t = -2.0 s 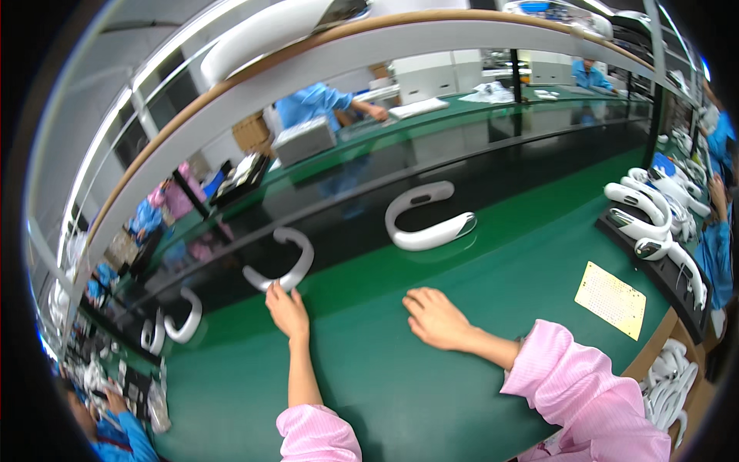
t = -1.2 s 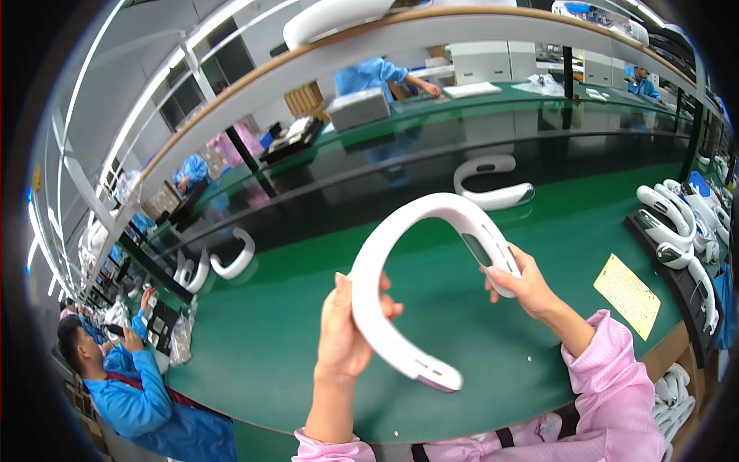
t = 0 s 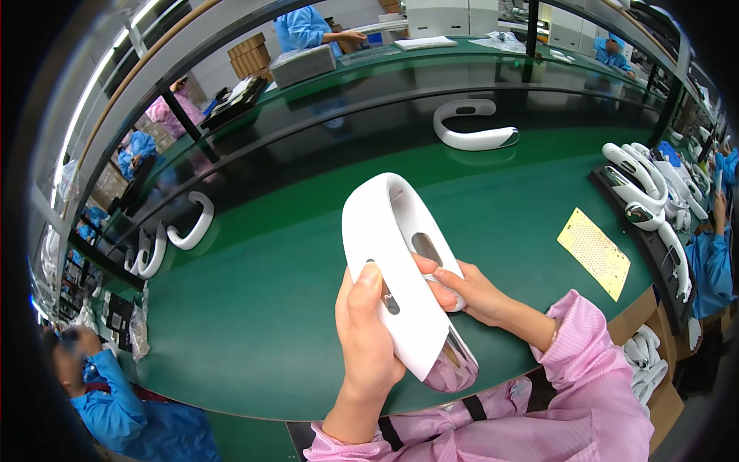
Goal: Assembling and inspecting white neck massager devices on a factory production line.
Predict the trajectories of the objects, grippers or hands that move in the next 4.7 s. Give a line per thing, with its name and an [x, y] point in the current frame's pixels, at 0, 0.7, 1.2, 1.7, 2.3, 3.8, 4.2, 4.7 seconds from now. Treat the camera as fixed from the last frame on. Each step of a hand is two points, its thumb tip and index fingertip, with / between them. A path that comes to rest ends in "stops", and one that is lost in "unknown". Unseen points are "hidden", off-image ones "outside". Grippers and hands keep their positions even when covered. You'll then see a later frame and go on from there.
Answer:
white U-shaped neck massager: [379, 202] [402, 200] [401, 173] [371, 206] [450, 242] [367, 132] stops
white U-shaped neck massager: [202, 226] [202, 226] [202, 226] [202, 226] [202, 226] [280, 193] [295, 137] [368, 228]
left hand: [365, 267]/[399, 237] [393, 286]/[416, 251] [306, 272]/[318, 243] [339, 264]/[361, 249] [391, 323]/[366, 254] [280, 217]/[259, 201] [268, 187]/[286, 204] [354, 310]/[395, 278]
right hand: [436, 269]/[426, 272] [438, 266]/[426, 264] [461, 250]/[456, 226] [475, 298]/[448, 241] [501, 229]/[514, 193] [392, 231]/[388, 210] [390, 230]/[410, 169] [450, 264]/[440, 243]

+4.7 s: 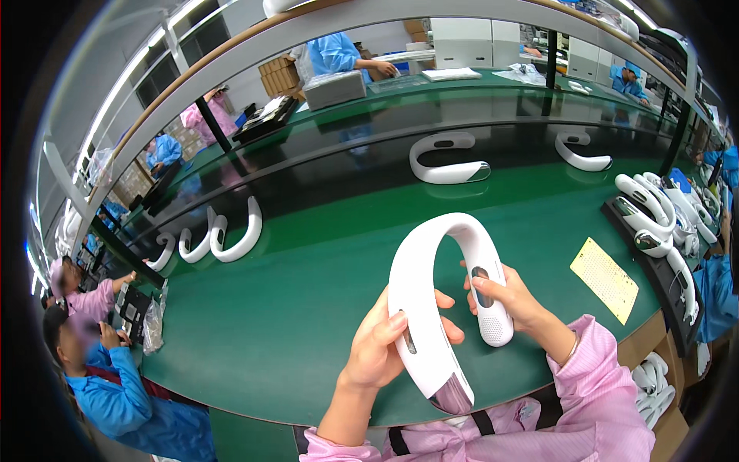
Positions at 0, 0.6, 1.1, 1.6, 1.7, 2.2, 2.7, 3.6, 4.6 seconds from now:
white U-shaped neck massager: [430, 234] [430, 236] [450, 244] [457, 238] [446, 226] [406, 249] [435, 240] [445, 331] [442, 178]
white U-shaped neck massager: [244, 247] [244, 247] [244, 247] [244, 247] [244, 247] [244, 247] [244, 247] [244, 247] [366, 215]
left hand: [398, 310]/[431, 287] [414, 290]/[438, 262] [449, 304]/[462, 273] [429, 315]/[449, 277] [393, 306]/[414, 274] [343, 281]/[381, 278] [372, 285]/[407, 282] [352, 288]/[387, 299] [349, 229]/[338, 224]
right hand: [475, 282]/[466, 264] [464, 283]/[456, 278] [463, 285]/[450, 280] [469, 279]/[456, 271] [478, 272]/[464, 265] [471, 311]/[445, 256] [455, 295]/[442, 247] [510, 243]/[478, 262] [443, 239]/[435, 224]

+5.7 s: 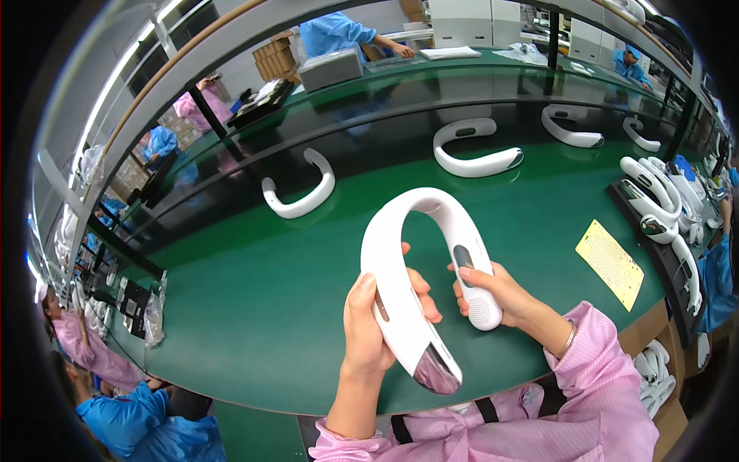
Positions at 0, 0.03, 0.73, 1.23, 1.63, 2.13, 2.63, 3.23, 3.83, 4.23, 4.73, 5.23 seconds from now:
white U-shaped neck massager: [404, 208] [406, 207] [423, 216] [428, 181] [404, 213] [427, 232] [494, 233] [463, 301] [460, 148] [483, 152] stops
white U-shaped neck massager: [309, 203] [309, 203] [309, 203] [309, 203] [309, 203] [309, 203] [309, 203] [309, 203] [309, 203] [385, 185] [267, 358] [388, 194]
left hand: [368, 274]/[407, 246] [372, 271]/[409, 244] [415, 283]/[435, 254] [358, 270]/[370, 238] [391, 263]/[391, 253] [417, 274]/[426, 259] [423, 333]/[410, 271] [338, 263]/[388, 277] [395, 267]/[411, 264] [410, 269]/[408, 251] [409, 293]/[385, 278] [352, 283]/[384, 254]
right hand: [462, 271]/[451, 271] [462, 270]/[451, 272] [459, 272]/[446, 275] [486, 245]/[477, 242] [479, 298]/[462, 246] [456, 302]/[451, 228] [519, 248]/[528, 218] [509, 223]/[480, 238] [495, 158]/[489, 168] [441, 178]/[438, 165] [472, 289]/[485, 203] [478, 264]/[461, 274]

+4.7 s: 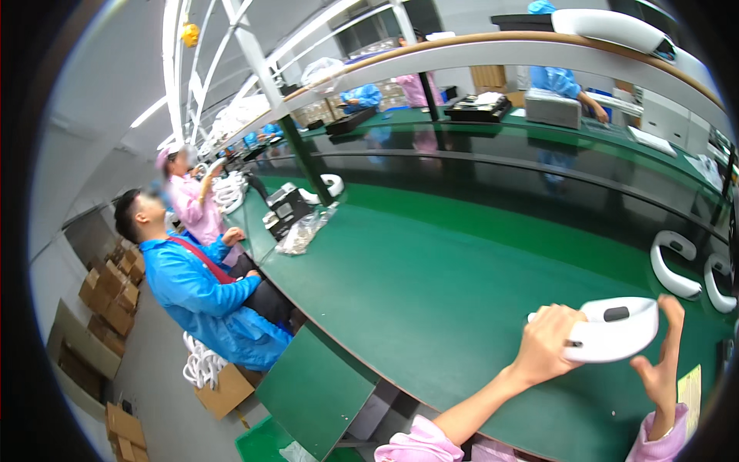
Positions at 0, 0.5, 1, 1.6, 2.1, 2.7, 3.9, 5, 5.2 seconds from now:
white U-shaped neck massager: [618, 335] [652, 260] [652, 262] [658, 272] [672, 285] [675, 288] [611, 294] [594, 391] [590, 388]
left hand: [585, 345]/[582, 323] [567, 314]/[590, 304] [554, 308]/[581, 304] [598, 309]/[616, 311] [624, 331]/[625, 325] [624, 343]/[626, 334] [563, 319]/[573, 313] [546, 306]/[570, 329] [551, 310]/[572, 327]
right hand: [632, 362]/[665, 302] [629, 349]/[610, 352] [629, 351]/[615, 345] [629, 347]/[603, 347] [628, 346]/[600, 349] [629, 346]/[603, 346] [634, 373]/[621, 337] [660, 333]/[637, 339] [634, 346]/[633, 339]

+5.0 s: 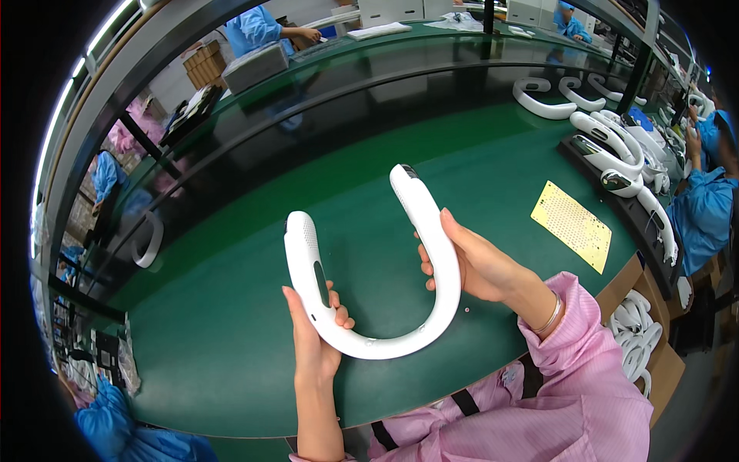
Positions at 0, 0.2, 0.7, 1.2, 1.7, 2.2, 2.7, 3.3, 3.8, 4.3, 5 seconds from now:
white U-shaped neck massager: [387, 348] [389, 339] [489, 86] stops
white U-shaped neck massager: [155, 244] [155, 244] [155, 244] [155, 244] [169, 233] [181, 234] [250, 242] [304, 203] [312, 204] [327, 211] [339, 207]
left hand: [279, 289]/[329, 285] [292, 286]/[333, 278] [348, 272]/[361, 266] [201, 249]/[200, 253] [186, 237]/[162, 232] [200, 237]/[185, 233] [238, 283]/[241, 240] [290, 306]/[331, 280] [279, 300]/[320, 290] [317, 287]/[365, 277] [334, 292]/[368, 276]
right hand: [442, 213]/[418, 237] [420, 246]/[419, 235] [352, 190]/[351, 194] [356, 229]/[343, 212] [360, 240]/[345, 215] [355, 239]/[342, 215] [339, 230]/[341, 162] [403, 264]/[395, 253] [403, 266]/[402, 256] [414, 237]/[388, 269] [418, 235]/[392, 264]

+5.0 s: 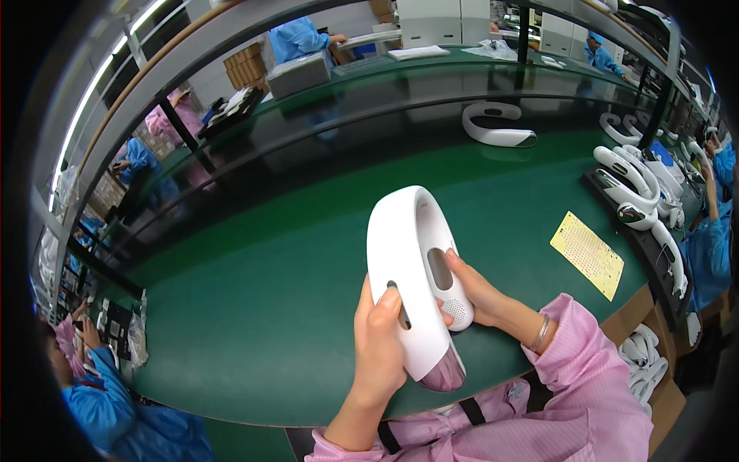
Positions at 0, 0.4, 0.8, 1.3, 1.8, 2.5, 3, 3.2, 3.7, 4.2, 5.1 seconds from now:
white U-shaped neck massager: [398, 211] [380, 216] [348, 249] [415, 221] [439, 243] [406, 333] [378, 162] stops
left hand: [382, 284]/[410, 275] [348, 276]/[327, 260] [366, 276]/[373, 263] [348, 282]/[368, 263] [396, 346]/[369, 290] [328, 276]/[359, 277] [350, 250]/[356, 243] [342, 225]/[340, 215] [364, 228]/[364, 220] [401, 233]/[400, 222] [390, 225]/[387, 218]
right hand: [450, 249]/[424, 274] [479, 257]/[450, 226] [417, 329]/[396, 253] [445, 270]/[440, 227] [478, 256]/[484, 218] [436, 259]/[436, 249] [372, 244]/[376, 233] [362, 242]/[365, 226] [363, 239]/[362, 222] [394, 232]/[391, 227] [393, 227]/[387, 206]

